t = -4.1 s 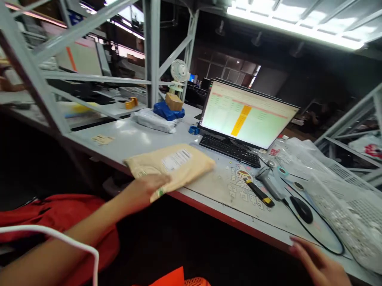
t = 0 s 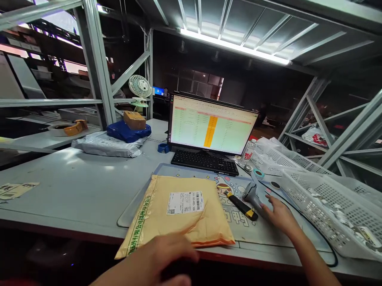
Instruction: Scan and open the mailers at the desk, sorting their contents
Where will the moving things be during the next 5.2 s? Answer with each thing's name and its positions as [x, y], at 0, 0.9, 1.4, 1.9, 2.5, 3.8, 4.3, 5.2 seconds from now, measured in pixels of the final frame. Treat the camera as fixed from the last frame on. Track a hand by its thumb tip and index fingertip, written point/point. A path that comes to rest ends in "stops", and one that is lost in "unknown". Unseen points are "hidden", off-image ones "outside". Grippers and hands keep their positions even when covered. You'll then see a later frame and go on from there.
tan padded mailer with black lettering: [178, 213] [178, 213] [178, 213] [179, 208] [199, 187] [183, 189] [170, 181] [152, 199]
gray barcode scanner: [253, 196] [253, 196] [253, 196] [254, 193] hidden [260, 209] stops
black and yellow utility knife: [241, 206] [241, 206] [241, 206] [241, 206] [241, 206] [213, 168] [242, 173] [248, 223]
left hand: [187, 285]/[196, 266] [202, 248]/[212, 227] [192, 247]/[207, 225] [169, 223]/[182, 217] [191, 166]/[179, 168] [181, 159]/[172, 161] [155, 148]/[151, 148] [168, 151]/[166, 156]
right hand: [262, 203]/[265, 197] [226, 171]/[223, 166] [221, 177]/[223, 171] [255, 201]/[257, 192] [236, 168]/[233, 167] [210, 172]/[202, 162] [238, 178]/[235, 167] [167, 172]/[166, 153]

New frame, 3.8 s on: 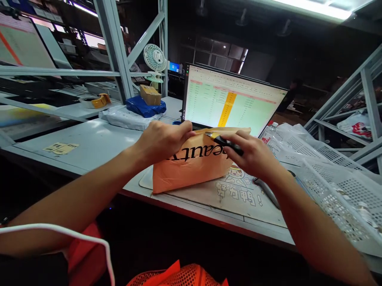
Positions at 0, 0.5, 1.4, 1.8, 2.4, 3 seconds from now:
tan padded mailer with black lettering: [194, 161] [182, 153] [165, 167] [167, 171] [158, 146] [170, 175]
black and yellow utility knife: [227, 144] [256, 154] [254, 192] stops
left hand: [194, 131]/[184, 134] [168, 119]/[164, 119] [180, 123]/[178, 129] [186, 131]/[181, 139] [161, 111]/[158, 118] [179, 123]/[178, 127]
right hand: [223, 148]/[215, 138] [250, 159]/[249, 148] [179, 144]/[179, 125] [182, 143]/[186, 134] [177, 158]/[175, 148] [173, 136]/[177, 143]

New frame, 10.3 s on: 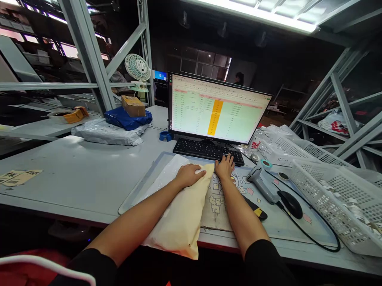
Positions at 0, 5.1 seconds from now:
right hand: [218, 160]/[224, 155] [114, 235]/[132, 208]

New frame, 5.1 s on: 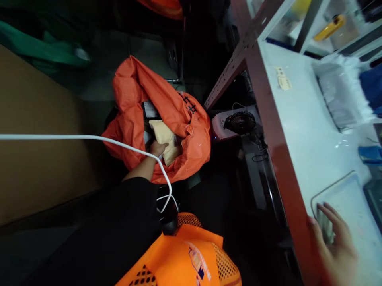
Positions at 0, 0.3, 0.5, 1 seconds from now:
yellow and white mailer bundle: hidden [148, 120] [110, 62] [335, 131]
right hand: [310, 217]/[318, 204] [310, 218]/[313, 203] [312, 220]/[309, 202] [317, 223]/[312, 206]

